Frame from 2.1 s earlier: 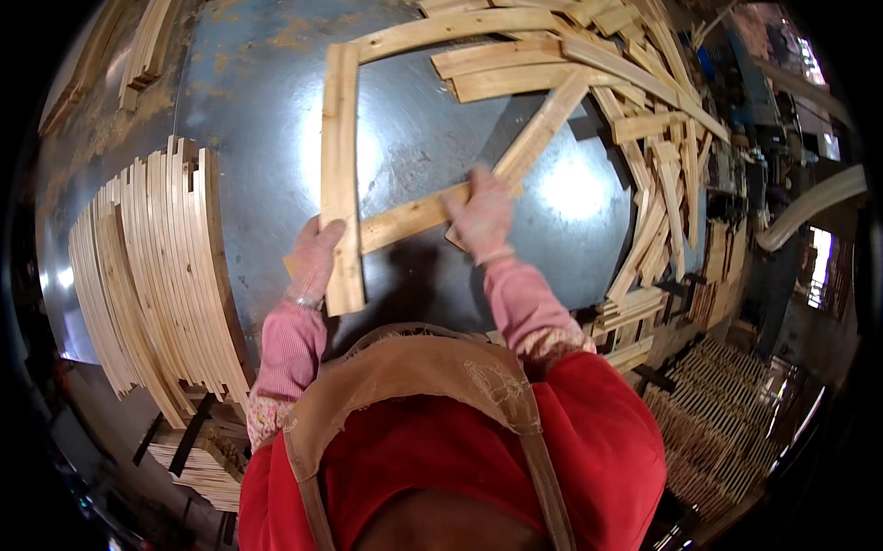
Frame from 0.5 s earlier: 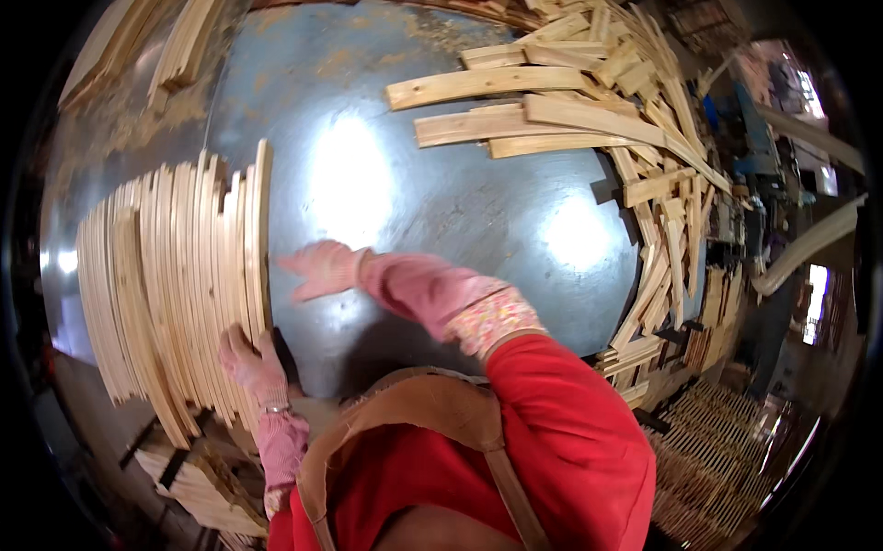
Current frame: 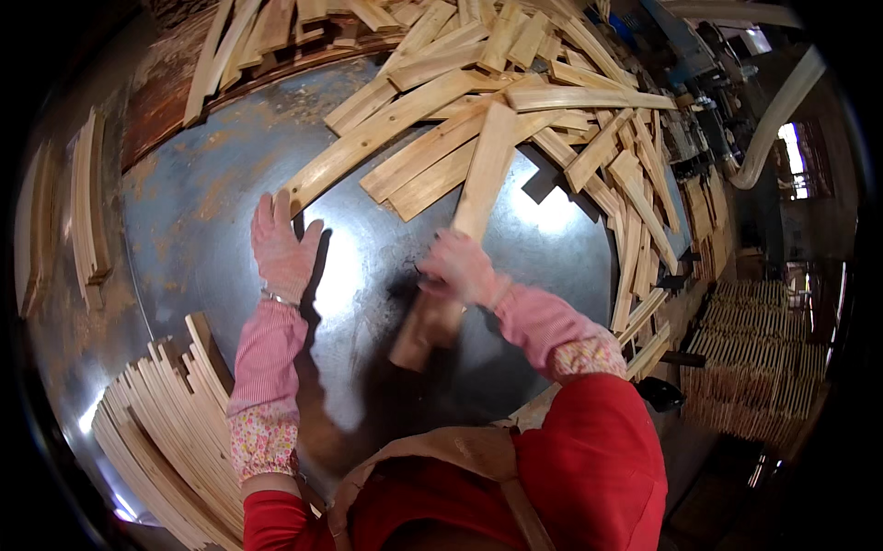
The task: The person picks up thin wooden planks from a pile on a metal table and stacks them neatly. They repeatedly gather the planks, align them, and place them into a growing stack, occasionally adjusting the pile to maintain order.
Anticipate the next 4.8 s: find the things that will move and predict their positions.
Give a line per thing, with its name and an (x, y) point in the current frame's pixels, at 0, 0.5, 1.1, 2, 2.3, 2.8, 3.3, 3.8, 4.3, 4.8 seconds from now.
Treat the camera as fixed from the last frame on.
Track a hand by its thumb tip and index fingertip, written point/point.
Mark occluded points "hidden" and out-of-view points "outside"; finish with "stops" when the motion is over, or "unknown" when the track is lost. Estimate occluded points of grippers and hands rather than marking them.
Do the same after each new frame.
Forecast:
long curved wooden plank: (379, 131) (364, 133) (361, 278) (248, 412) hidden hidden hidden hidden hidden hidden
pair of pale wooden planks: (466, 227) (493, 244) (441, 286) (266, 418) (273, 433) (273, 433) hidden hidden hidden hidden
small bunch of wooden planks: hidden (502, 103) (502, 103) (306, 161) (285, 265) (274, 397) (269, 417) (269, 417) hidden hidden
thin wooden plank: hidden hidden hidden hidden hidden (349, 196) (364, 228) (357, 343) (276, 410) hidden
pair of wooden planks: hidden hidden hidden hidden hidden (439, 310) (439, 310) (479, 239) (390, 409) outside
left hand: (315, 230)/(283, 198) (319, 218)/(308, 197) (348, 326)/(372, 329) (317, 479)/(290, 482) (314, 418)/(282, 401) (342, 462)/(306, 456) (323, 473)/(287, 468) (380, 424)/(355, 415) (325, 473)/(289, 470) (299, 482)/(270, 461)
right hand: (431, 283)/(427, 257) (481, 271)/(511, 244) (443, 274)/(452, 250) (307, 186)/(290, 140) (218, 200)/(222, 198) (279, 382)/(282, 361) (331, 271)/(325, 250) (464, 224)/(436, 199) (326, 301)/(328, 323) (302, 476)/(290, 453)

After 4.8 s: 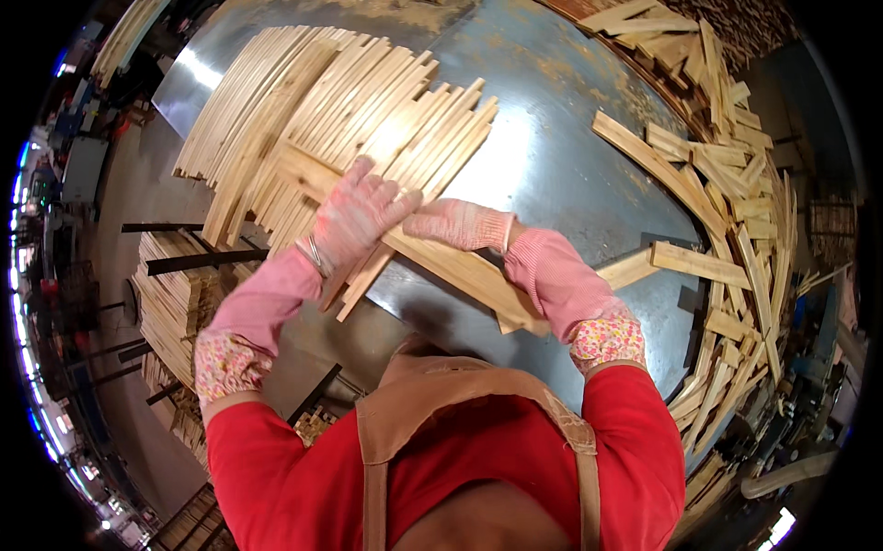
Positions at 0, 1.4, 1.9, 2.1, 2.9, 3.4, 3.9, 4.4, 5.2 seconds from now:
flat wooden plank: (614, 275) (613, 228) (617, 197) (612, 189) (547, 207) (468, 227) hidden hidden hidden
pale wooden plank: (700, 264) (685, 267) (570, 201) (565, 199) (529, 212) hidden hidden hidden hidden
pair of curved wooden planks: hidden (653, 162) (653, 162) (654, 168) (540, 228) (475, 233) (469, 188) (403, 153) hidden
left hand: (385, 226)/(407, 185) (510, 267)/(511, 239) (552, 258)/(536, 231) (537, 229)/(535, 231) (493, 211)/(524, 231) (406, 262)/(395, 241) (417, 170)/(434, 144) (378, 170)/(361, 158) (229, 138)/(234, 134)
right hand: (417, 218)/(417, 206) (678, 270)/(688, 245) (617, 185)/(626, 169) (673, 199)/(686, 175) (566, 198)/(545, 201) (458, 228)/(469, 218) (488, 192)/(473, 204) (386, 140)/(410, 160) (425, 229)/(461, 210)

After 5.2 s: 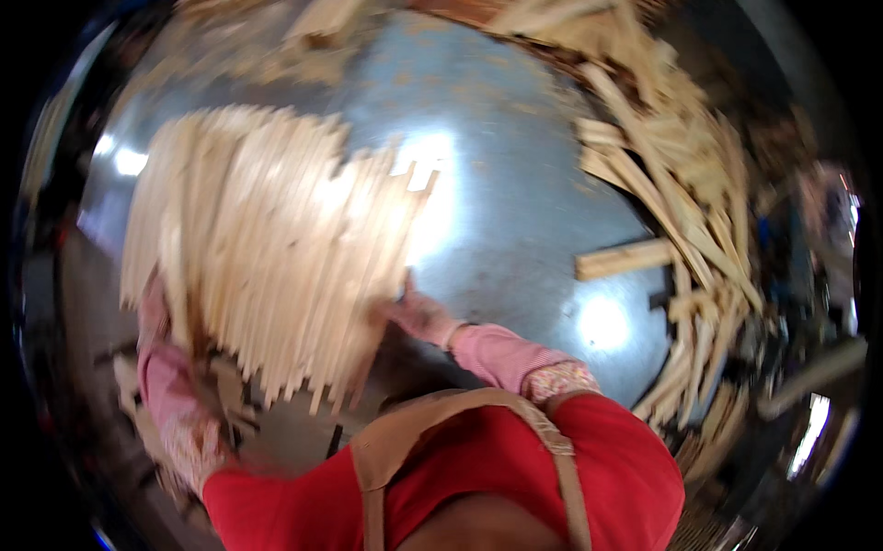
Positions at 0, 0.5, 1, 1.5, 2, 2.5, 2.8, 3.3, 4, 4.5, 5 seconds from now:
bundle of aligned wooden planks: (317, 262) (347, 272) stops
short wooden plank: (624, 258) (624, 258) (624, 258) (624, 258) (624, 258) (597, 245) (533, 239) (422, 254) hidden hidden hidden
yellowish wooden plank: hidden (613, 123) (536, 203) (508, 244) (435, 242) (415, 270) (416, 284) hidden hidden hidden hidden
flat wooden plank: hidden hidden (620, 261) (584, 289) (403, 354) hidden hidden hidden hidden hidden hidden
tan wooden plank: hidden hidden hidden hidden hidden (632, 193) (632, 193) (632, 193) (632, 193) (632, 193) (403, 120)
curved wooden plank: hidden hidden hidden hidden hidden (672, 249) (672, 249) (627, 224) (461, 244) (444, 268) hidden
curved knotty wooden plank: hidden hidden hidden hidden hidden hidden (658, 207) (658, 207) (566, 183) (492, 260) (433, 272)
left hand: (159, 276)/(163, 266) (242, 210)/(231, 188) (535, 237)/(529, 230) (458, 308)/(456, 271) (423, 337)/(386, 305) (387, 335)/(369, 304) (507, 304)/(495, 281) (403, 321)/(395, 290) (432, 349)/(419, 332) (415, 355)/(390, 327) (415, 356)/(404, 326)
right hand: (379, 307)/(406, 271) (607, 185)/(629, 167) (614, 247)/(647, 246) (578, 286)/(615, 280) (397, 308)/(391, 294) (578, 264)/(577, 235) (536, 209)/(533, 194) (601, 229)/(606, 207) (472, 166)/(476, 138) (518, 185)/(511, 197) (424, 137)/(438, 112)

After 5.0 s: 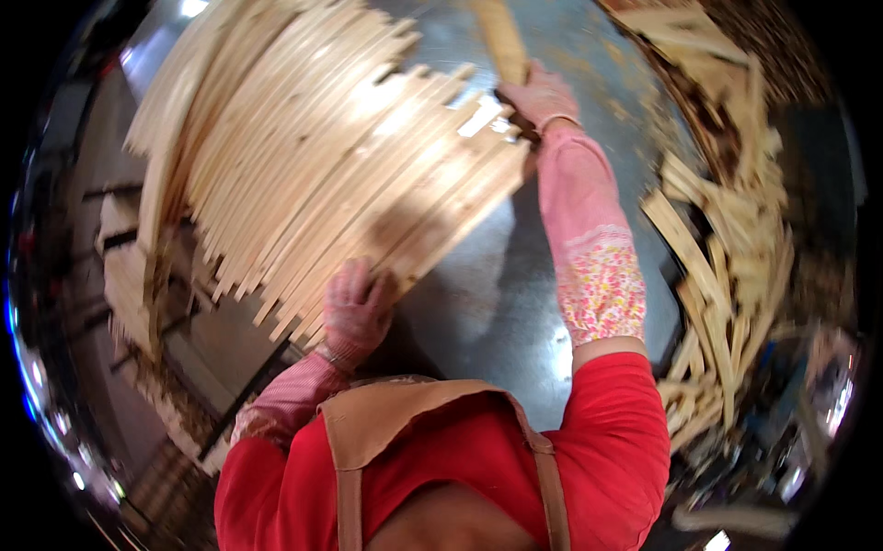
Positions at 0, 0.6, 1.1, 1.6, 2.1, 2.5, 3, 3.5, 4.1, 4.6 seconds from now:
bundle of aligned wooden planks: (366, 193) (366, 193) (354, 219) (396, 253) (411, 260) (510, 163) (473, 288) (418, 271) (378, 208) (378, 187)
tan wooden plank: (499, 39) (537, 219) (406, 317) (476, 302) hidden hidden hidden hidden hidden hidden
left hand: (386, 306)/(390, 271) (381, 292)/(366, 254) (236, 222)/(217, 209) (308, 197)/(293, 163) (325, 233)/(335, 190) (255, 72)/outside (277, 182)/(327, 147) (309, 272)/(314, 243) (319, 206)/(296, 152) (325, 213)/(309, 165)
right hand: (511, 88)/(539, 72) (532, 236)/(560, 207) (401, 291)/(438, 257) (517, 233)/(536, 229) (530, 263)/(546, 252) (729, 322)/(736, 279) (587, 326)/(612, 304) (493, 348)/(499, 329) (455, 302)/(473, 286) (439, 48)/(458, 47)

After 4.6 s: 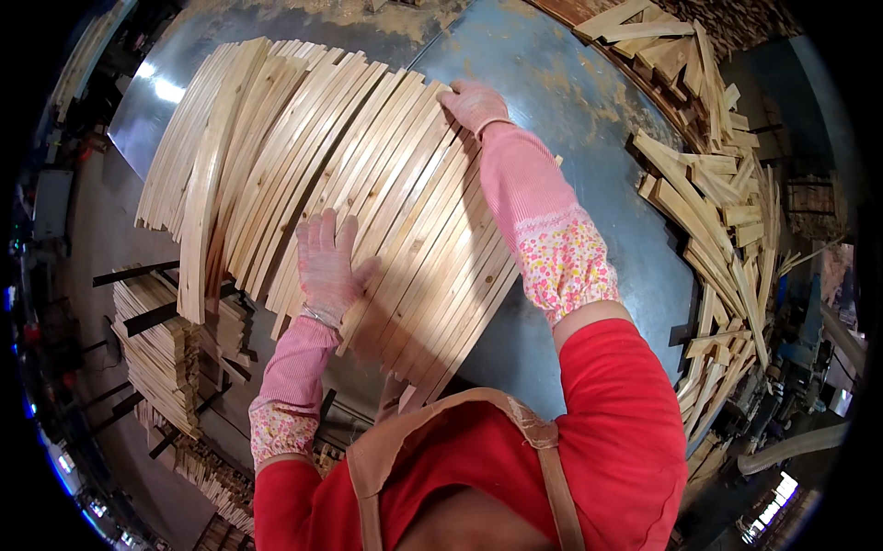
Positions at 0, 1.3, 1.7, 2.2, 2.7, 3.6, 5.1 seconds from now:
bundle of aligned wooden planks: (414, 227) (345, 175) (294, 159) (286, 150) stops
long wooden plank: hidden hidden (600, 107) (527, 58) (485, 96) (338, 135) hidden
yellowish wooden plank: hidden hidden hidden hidden (571, 253) (389, 120) hidden
left hand: (373, 260)/(350, 217) (226, 211)/(201, 162) (179, 179)/(168, 142) (438, 176)/(437, 148) (481, 176)/(483, 169) (288, 229)/(335, 245) (574, 430)/(563, 425)
right hand: (443, 92)/(455, 87) (388, 242)/(417, 234) (323, 221)/(344, 206) (559, 108)/(573, 98) (599, 239)/(628, 224) (358, 131)/(399, 130) (589, 474)/(579, 476)

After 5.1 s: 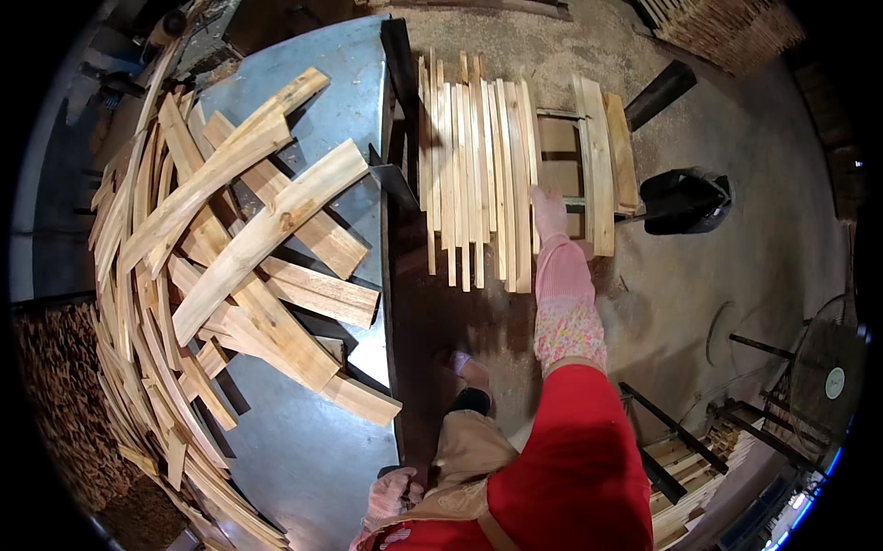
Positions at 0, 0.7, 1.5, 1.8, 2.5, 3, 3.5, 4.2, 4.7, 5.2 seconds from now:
narrow pale wooden plank: (531, 172) (534, 144) (487, 206) hidden hidden hidden hidden hidden hidden hidden
thin wooden plank: hidden hidden hidden hidden (364, 546) outside outside stops
curved wooden plank: hidden hidden hidden hidden (246, 531) (246, 531) (243, 530) outside outside outside
pair of long wooden planks: hidden hidden hidden hidden (252, 533) (252, 533) (245, 513) (255, 531) outside outside
left hand: (404, 473)/(411, 472) (404, 476)/(416, 476) (419, 468)/(432, 462) (400, 465)/(412, 450) outside outside (284, 550)/outside outside outside outside
right hand: (531, 189)/(548, 184) (534, 182)/(528, 180) (473, 169)/(474, 139) (234, 363)/(233, 365) outside/(329, 548) (249, 522)/(235, 495) (216, 488)/(200, 483) (234, 510)/(221, 505) (283, 550)/(261, 533) (297, 550)/outside

